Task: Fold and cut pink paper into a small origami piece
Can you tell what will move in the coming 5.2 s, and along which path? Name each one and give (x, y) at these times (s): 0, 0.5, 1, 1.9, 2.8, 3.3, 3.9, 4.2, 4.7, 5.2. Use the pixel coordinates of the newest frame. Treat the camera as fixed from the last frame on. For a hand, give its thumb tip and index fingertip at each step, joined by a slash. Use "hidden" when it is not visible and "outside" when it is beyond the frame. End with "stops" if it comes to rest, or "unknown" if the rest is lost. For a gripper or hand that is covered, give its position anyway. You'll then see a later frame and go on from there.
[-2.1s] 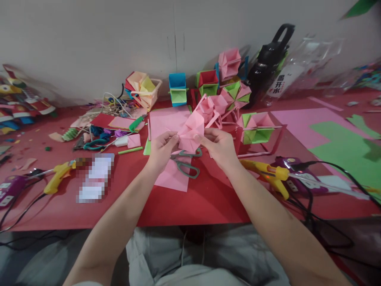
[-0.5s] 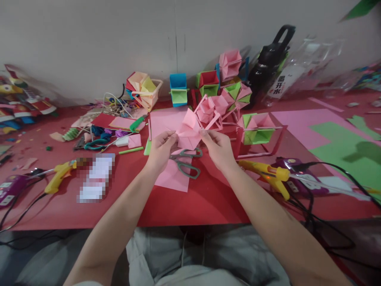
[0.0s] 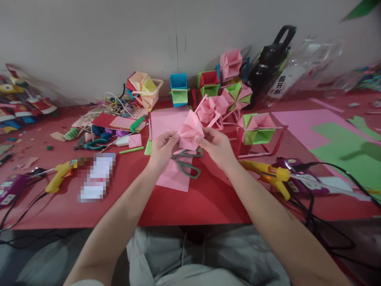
folded pink origami paper: (190, 131) (195, 134) (200, 137) (200, 137) (190, 139) stops
left hand: (181, 135)/(180, 136) (183, 138)/(185, 139) (187, 142)/(190, 142) (192, 147)/(190, 142) (191, 146)/(187, 139) (186, 146)/(182, 141) (182, 145)/(180, 137) stops
right hand: (197, 135)/(196, 134) (199, 131)/(202, 142) (190, 143)/(193, 140) (191, 142)/(193, 140) (190, 143)/(193, 138) (190, 145)/(193, 139) (193, 143)/(197, 134) (194, 143)/(196, 133) (194, 144)/(197, 143) (195, 145)/(199, 146)

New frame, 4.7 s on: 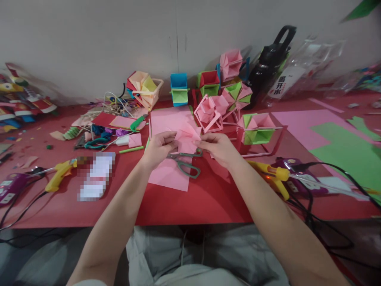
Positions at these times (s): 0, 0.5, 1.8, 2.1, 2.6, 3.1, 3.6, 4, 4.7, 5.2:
folded pink origami paper: (188, 139) (188, 140) (187, 142) (186, 143) (185, 144) (185, 143) (188, 136) (188, 132) stops
left hand: (181, 144)/(180, 135) (181, 143)/(181, 136) (190, 144)/(181, 150) (191, 147)/(186, 150) (191, 148)/(188, 150) (189, 143)/(181, 149) (183, 139)/(176, 131) (185, 140)/(184, 134) (182, 139)/(180, 135) (182, 140)/(180, 136)
right hand: (194, 144)/(196, 143) (194, 145)/(198, 145) (190, 149)/(190, 153) (190, 151)/(189, 154) (189, 150)/(188, 155) (189, 146)/(187, 150) (197, 136)/(198, 139) (199, 134)/(200, 137) (199, 131)/(200, 140) (203, 128)/(201, 140)

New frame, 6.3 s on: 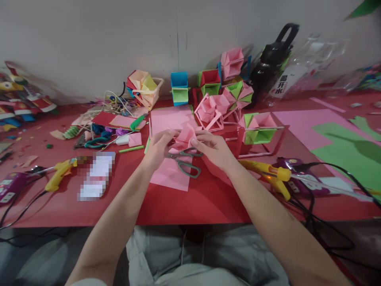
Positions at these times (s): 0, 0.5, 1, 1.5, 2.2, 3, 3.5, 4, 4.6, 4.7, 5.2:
folded pink origami paper: (185, 139) (190, 131) (191, 135) (187, 133) (196, 132) (190, 136) (193, 136) (194, 140) (193, 139) (193, 139) (189, 142)
left hand: (176, 133)/(181, 136) (183, 141)/(182, 130) (187, 142)/(185, 138) (182, 138)/(182, 140) (184, 136)/(187, 137) (187, 144)/(185, 140) (185, 140)/(183, 141) (187, 143)/(184, 148) (193, 146)/(191, 145) (193, 147)/(192, 147) (181, 135)/(178, 143)
right hand: (191, 142)/(191, 146) (200, 131)/(198, 138) (201, 131)/(196, 133) (199, 132)/(199, 126) (197, 134)/(196, 132) (191, 141)/(187, 143) (198, 134)/(197, 141) (194, 139)/(197, 144) (192, 140)/(195, 141) (191, 143)/(194, 140) (192, 146)/(190, 135)

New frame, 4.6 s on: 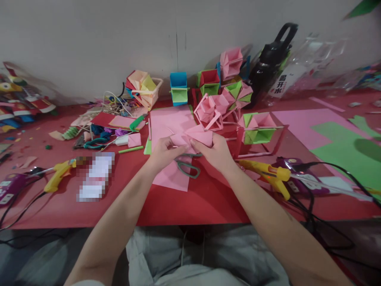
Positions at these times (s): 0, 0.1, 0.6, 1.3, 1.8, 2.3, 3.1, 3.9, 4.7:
folded pink origami paper: (193, 139) (193, 139) (189, 142) (181, 147) (185, 146) (183, 142) stops
left hand: (193, 147)/(191, 145) (193, 147)/(191, 147) (180, 135)/(177, 143) (184, 142)/(178, 143) (180, 152)/(182, 140) (178, 143)/(179, 133) (184, 151)/(189, 151) (180, 145)/(180, 135) (184, 143)/(181, 142)
right hand: (192, 140)/(195, 141) (191, 143)/(193, 140) (192, 146)/(190, 135) (186, 159)/(180, 149) (188, 146)/(189, 148) (181, 167)/(180, 144) (185, 145)/(186, 145) (187, 149)/(183, 147) (185, 152)/(182, 153)

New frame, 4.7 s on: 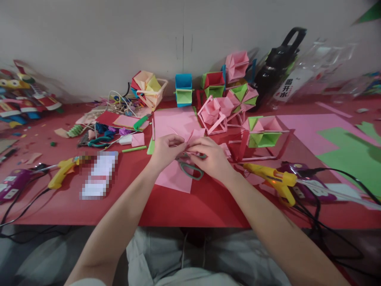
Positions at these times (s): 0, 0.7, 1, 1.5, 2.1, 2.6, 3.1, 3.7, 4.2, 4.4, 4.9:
folded pink origami paper: (190, 142) (192, 142) (192, 142) (191, 143) (193, 143) (192, 145) (192, 145) (191, 140) (191, 135) (193, 138) (195, 148)
left hand: (188, 145)/(185, 144) (187, 149)/(185, 142) (190, 150)/(188, 141) (189, 152)/(192, 141) (191, 151)/(194, 143) (189, 147)/(192, 146) (189, 146)/(191, 144) (182, 141)/(182, 133) (184, 144)/(180, 143) (185, 147)/(182, 145) (189, 152)/(195, 139)
right hand: (189, 154)/(186, 154) (196, 143)/(197, 147) (195, 144)/(195, 146) (193, 146)/(192, 147) (194, 146)/(195, 149) (195, 148)/(195, 150) (193, 148)/(194, 150) (187, 153)/(190, 142) (206, 138)/(198, 131) (202, 135)/(199, 133) (195, 146)/(192, 140)

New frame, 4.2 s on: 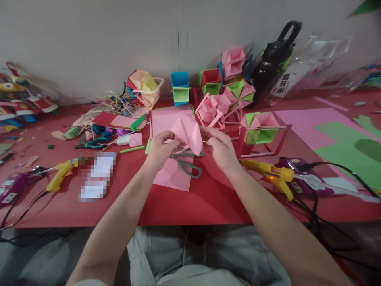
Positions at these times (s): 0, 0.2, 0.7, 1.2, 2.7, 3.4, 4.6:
folded pink origami paper: (188, 133) (190, 136) (192, 147) (192, 147) (184, 143) (185, 139) (184, 139)
left hand: (181, 142)/(177, 141) (183, 145)/(180, 144) (186, 151)/(193, 137) (186, 145)/(189, 148) (179, 136)/(178, 138) (180, 134)/(176, 136) (193, 147)/(183, 133)
right hand: (204, 136)/(195, 130) (199, 133)/(197, 131) (193, 144)/(190, 138) (190, 149)/(189, 140) (189, 147)/(194, 148) (192, 142)/(195, 139) (192, 149)/(197, 142)

